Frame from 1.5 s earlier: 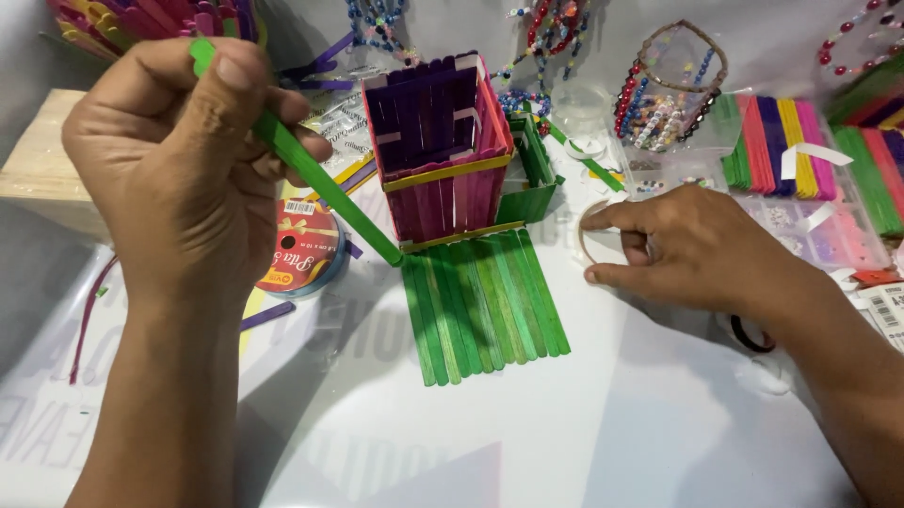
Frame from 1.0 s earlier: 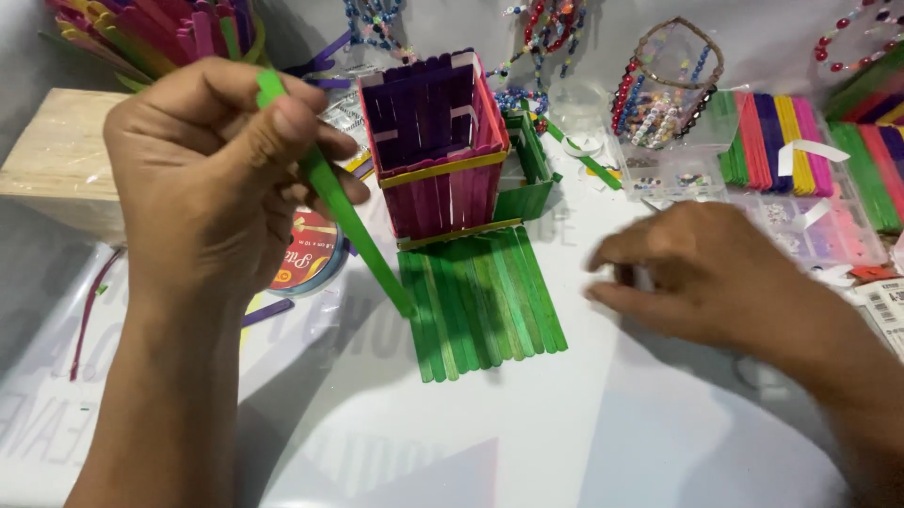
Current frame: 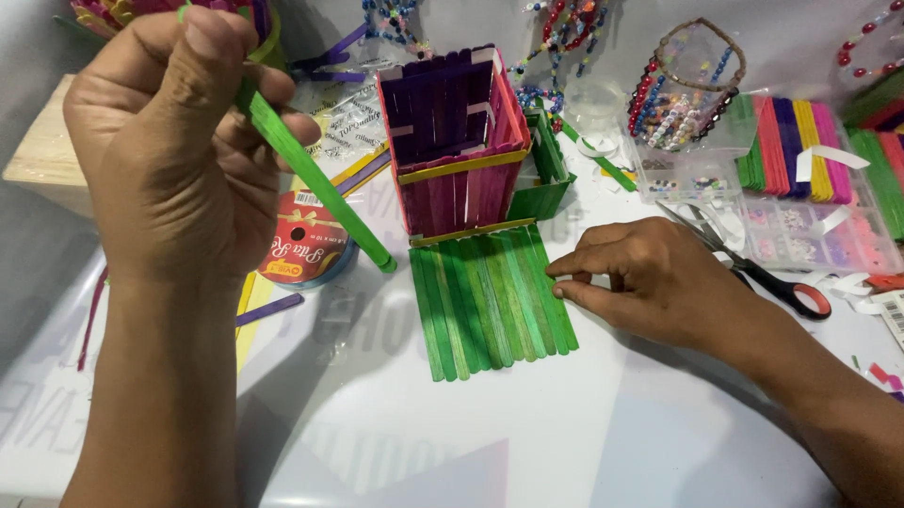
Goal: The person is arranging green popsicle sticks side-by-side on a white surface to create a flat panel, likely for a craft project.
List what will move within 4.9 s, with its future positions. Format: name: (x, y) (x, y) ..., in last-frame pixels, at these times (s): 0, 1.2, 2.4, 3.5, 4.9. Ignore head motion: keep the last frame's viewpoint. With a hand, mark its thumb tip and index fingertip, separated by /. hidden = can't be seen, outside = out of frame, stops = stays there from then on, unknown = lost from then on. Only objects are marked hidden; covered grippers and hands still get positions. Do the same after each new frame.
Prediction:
green popsicle stick: (299, 161) (351, 178) (513, 417) (577, 285) (588, 294)
green popsicle stick: (295, 155) (349, 174) (462, 266) (402, 220) (391, 209)
left hand: (219, 15)/(229, 51) (323, 64)/(316, 95) (490, 186)/(470, 198) (384, 101)/(367, 136) (375, 88)/(363, 131)
right hand: (559, 289)/(547, 274) (560, 286)/(549, 273) (557, 450)/(578, 432) (627, 303)/(635, 319) (581, 290)/(580, 292)

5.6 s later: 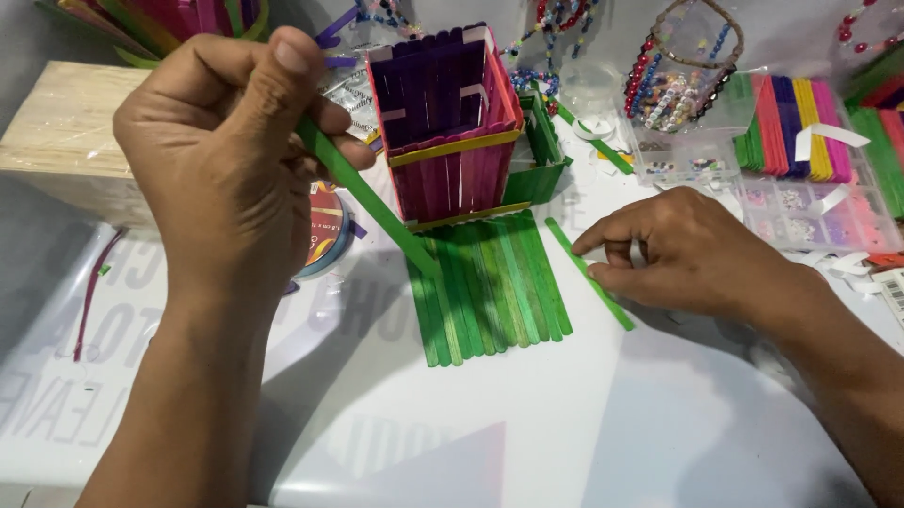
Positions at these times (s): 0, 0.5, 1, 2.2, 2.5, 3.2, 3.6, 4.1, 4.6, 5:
green popsicle stick: (590, 274) (580, 277) (567, 273) stops
green popsicle stick: (349, 176) (309, 158) (301, 162) (308, 167) (309, 167) (320, 173) (361, 196) (537, 343) (617, 227) (614, 252)
white tape roll: (667, 262) (667, 262) (667, 262) (667, 262) (667, 262) (667, 262) (697, 264) (698, 270) stops
left hand: (301, 37)/(294, 101) (221, 1)/(224, 79) (210, 7)/(207, 72) (223, 11)/(218, 80) (223, 10)/(215, 85) (241, 15)/(237, 78) (323, 54)/(312, 109) (579, 281)/(561, 268) (311, 87)/(388, 99) (319, 77)/(394, 109)
right hand: (596, 274)/(575, 257) (588, 275)/(568, 257) (580, 275)/(559, 254) (569, 270)/(552, 248) (567, 272)/(552, 250) (639, 277)/(629, 180) (673, 306)/(665, 235) (523, 352)/(568, 339) (620, 235)/(617, 237) (628, 237)/(613, 212)

